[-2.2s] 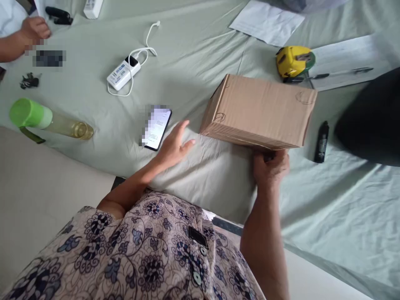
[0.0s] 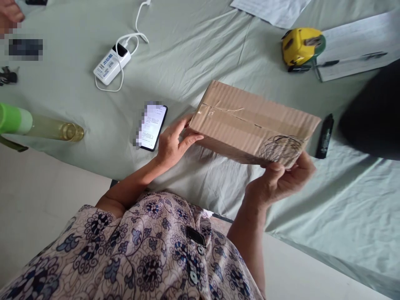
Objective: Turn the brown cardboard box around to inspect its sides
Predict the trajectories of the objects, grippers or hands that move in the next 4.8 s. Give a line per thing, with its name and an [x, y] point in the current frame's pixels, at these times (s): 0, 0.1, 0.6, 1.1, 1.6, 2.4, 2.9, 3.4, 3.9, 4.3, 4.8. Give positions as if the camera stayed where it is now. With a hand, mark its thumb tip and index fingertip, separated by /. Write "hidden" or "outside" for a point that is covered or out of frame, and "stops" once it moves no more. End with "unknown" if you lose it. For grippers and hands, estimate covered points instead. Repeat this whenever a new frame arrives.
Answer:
brown cardboard box: [252, 125] [251, 125] [252, 124] [249, 122] [248, 122] [241, 126] [234, 125] [230, 123] [236, 124] [234, 131] [235, 128]
left hand: [200, 137]/[194, 115] [197, 137]/[193, 117] [190, 141]/[185, 136] [207, 152]/[185, 135] [191, 144]/[183, 140] [216, 152]/[198, 113] [204, 147]/[191, 124] [184, 142]/[174, 124] [187, 145]/[181, 137] [194, 155]/[186, 131] [196, 155]/[184, 126]
right hand: [276, 166]/[288, 150] [267, 164]/[282, 150] [236, 162]/[247, 167] [213, 157]/[246, 161] [237, 165]/[243, 168] [243, 165]/[281, 146] [232, 154]/[262, 141] [253, 161]/[269, 148] [232, 163]/[244, 162] [247, 167]/[274, 158] [248, 164]/[274, 155]

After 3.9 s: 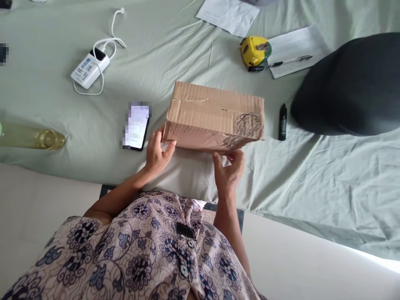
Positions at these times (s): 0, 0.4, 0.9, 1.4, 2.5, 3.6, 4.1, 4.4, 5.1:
left hand: [174, 141]/[168, 134] [181, 149]/[171, 127] [183, 148]/[169, 122] [185, 143]/[169, 118] [171, 145]/[168, 126] [174, 147]/[167, 128] stops
right hand: [215, 153]/[226, 152] [228, 153]/[248, 143] [229, 151]/[248, 141] [229, 145]/[246, 136] [222, 147]/[231, 147] [218, 156]/[225, 154] [220, 156]/[225, 154] [220, 156]/[226, 155] [215, 156]/[228, 153]

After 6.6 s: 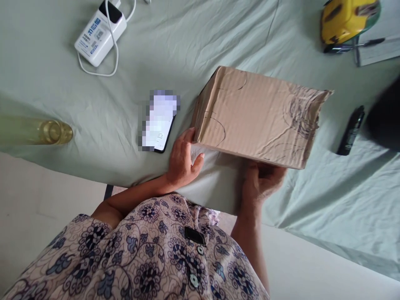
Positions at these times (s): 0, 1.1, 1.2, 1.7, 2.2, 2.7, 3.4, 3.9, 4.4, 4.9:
brown cardboard box: [259, 117] [257, 120] [258, 119] [259, 119] [262, 119] [261, 118] [261, 116] [273, 129] [287, 137] [285, 129]
left hand: [203, 154]/[195, 129] [215, 163]/[187, 135] [216, 164]/[187, 136] [201, 159]/[200, 135] [171, 144]/[158, 125] [177, 150]/[164, 128] [218, 152]/[198, 123] [225, 161]/[199, 122] [242, 163]/[207, 112] [228, 157]/[207, 110]
right hand: [251, 164]/[262, 166] [235, 168]/[277, 168] [231, 166]/[288, 166] [236, 160]/[287, 157] [242, 164]/[281, 156] [242, 166]/[279, 157] [241, 164]/[267, 157] [244, 174]/[309, 168] [247, 171]/[330, 160] [274, 171]/[335, 160]

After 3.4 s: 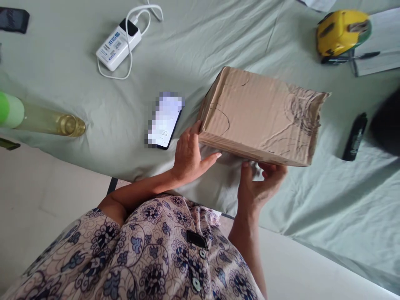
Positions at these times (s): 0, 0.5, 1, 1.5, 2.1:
brown cardboard box: [261, 116] [271, 126] [283, 129] [281, 122] [288, 110]
left hand: [220, 150]/[201, 121] [227, 157]/[201, 118] [242, 157]/[208, 104] [228, 149]/[208, 102] [212, 142]/[206, 109]
right hand: [243, 163]/[268, 158] [245, 170]/[309, 166] [247, 164]/[328, 155] [274, 166]/[333, 156] [301, 162]/[336, 144]

